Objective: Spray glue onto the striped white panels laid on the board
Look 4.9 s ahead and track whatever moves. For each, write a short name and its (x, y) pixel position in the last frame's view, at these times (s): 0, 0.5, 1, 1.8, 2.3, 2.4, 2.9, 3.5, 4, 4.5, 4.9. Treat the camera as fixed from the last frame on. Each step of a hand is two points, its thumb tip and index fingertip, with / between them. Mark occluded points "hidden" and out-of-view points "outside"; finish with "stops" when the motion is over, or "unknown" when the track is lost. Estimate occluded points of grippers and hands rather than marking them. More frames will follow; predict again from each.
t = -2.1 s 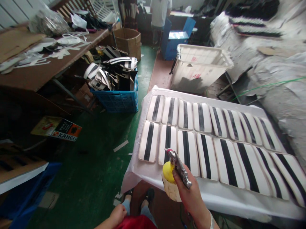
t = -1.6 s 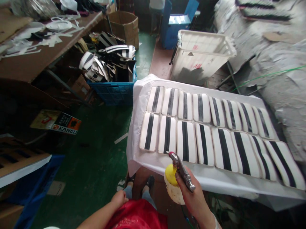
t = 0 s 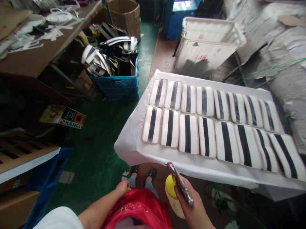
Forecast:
metal glue spray gun with yellow-lidded cup: (177, 187) (182, 163) (184, 180) (189, 183) (181, 149) (178, 141) (177, 164) (177, 142) (179, 161) (197, 153) (201, 145)
left hand: (128, 190)/(129, 190) (130, 188)/(130, 189) (121, 196)/(121, 198) (125, 198)/(125, 199) (127, 187)/(127, 188) (127, 185)/(127, 186) (128, 183)/(127, 184) (129, 184)/(129, 185) (133, 191)/(133, 193) (133, 189)/(133, 190) (135, 188)/(135, 188)
right hand: (174, 186)/(172, 176) (181, 162)/(179, 157) (182, 177)/(177, 173) (187, 181)/(181, 175) (180, 146)/(176, 145) (177, 138)/(174, 140) (173, 162)/(172, 163) (176, 139)/(173, 138) (177, 161)/(175, 161) (197, 153)/(192, 147) (200, 142)/(197, 138)

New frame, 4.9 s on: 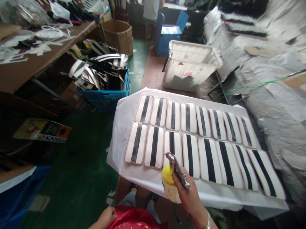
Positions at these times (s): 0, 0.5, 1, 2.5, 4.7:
metal glue spray gun with yellow-lidded cup: (173, 175) (176, 171) (177, 173) (173, 219) (190, 199)
left hand: (113, 218)/(114, 218) (113, 216)/(113, 216) (112, 216)/(112, 215) outside outside
right hand: (172, 173)/(171, 166) (176, 168)/(174, 164) (176, 170)/(175, 164) (171, 219)/(168, 208) (189, 195)/(186, 186)

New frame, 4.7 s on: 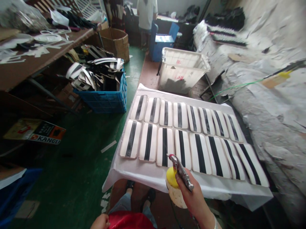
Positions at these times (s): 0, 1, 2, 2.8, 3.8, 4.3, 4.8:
metal glue spray gun with yellow-lidded cup: (177, 177) (176, 179) (175, 222) (187, 211) (195, 181) (198, 172) (207, 173)
left hand: (106, 226)/(107, 225) (107, 228)/(108, 226) outside outside (130, 215)/(132, 216) stops
right hand: (176, 173)/(174, 168) (175, 177)/(173, 170) (173, 224)/(169, 219) (185, 211)/(179, 203) (194, 179)/(189, 173) (198, 170)/(193, 167) (206, 170)/(202, 164)

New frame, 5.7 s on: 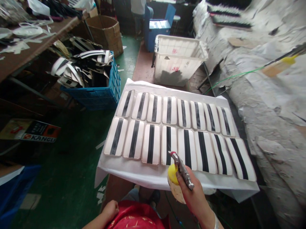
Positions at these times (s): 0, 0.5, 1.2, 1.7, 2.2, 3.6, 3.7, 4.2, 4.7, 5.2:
metal glue spray gun with yellow-lidded cup: (178, 175) (184, 188) (189, 215) outside outside (175, 222) (175, 219) (173, 198) (172, 181) (174, 198)
left hand: (115, 212)/(117, 212) (116, 216)/(119, 216) (121, 224)/(121, 223) outside outside outside outside (119, 228)/(122, 228) (118, 225)/(121, 225) (119, 222)/(121, 224)
right hand: (177, 173)/(175, 166) (183, 187)/(180, 180) (187, 214)/(183, 203) outside/(185, 222) outside (172, 223)/(168, 215) (172, 220)/(168, 210) (171, 196)/(167, 189) (169, 177)/(168, 173) (171, 199)/(168, 192)

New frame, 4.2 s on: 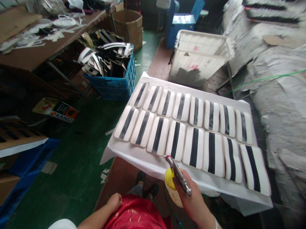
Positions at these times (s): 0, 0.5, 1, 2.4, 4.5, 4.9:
metal glue spray gun with yellow-lidded cup: (175, 179) (176, 164) (177, 179) (192, 194) (217, 173) (218, 183)
right hand: (174, 177)/(171, 171) (175, 160)/(174, 157) (174, 178)/(172, 174) (188, 190)/(184, 183) (216, 171)/(210, 166) (217, 181)/(211, 177)

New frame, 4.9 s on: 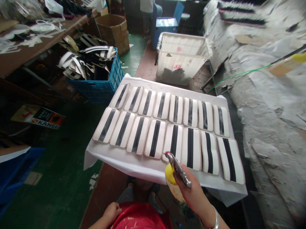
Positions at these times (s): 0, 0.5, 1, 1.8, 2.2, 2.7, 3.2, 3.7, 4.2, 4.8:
metal glue spray gun with yellow-lidded cup: (175, 174) (175, 186) (170, 193) (165, 195) (163, 204) (169, 222) (176, 224) (180, 204) (182, 184) (180, 202)
left hand: (118, 211)/(118, 213) (125, 176)/(128, 174) (139, 144)/(141, 143) (138, 145)/(137, 140) stops
right hand: (173, 172)/(171, 169) (173, 184)/(169, 179) (168, 194)/(165, 185) (164, 197)/(162, 187) (162, 206)/(160, 196) (166, 222)/(164, 209) (175, 224)/(173, 211) (179, 202)/(177, 191) (182, 183)/(181, 175) (179, 201)/(177, 191)

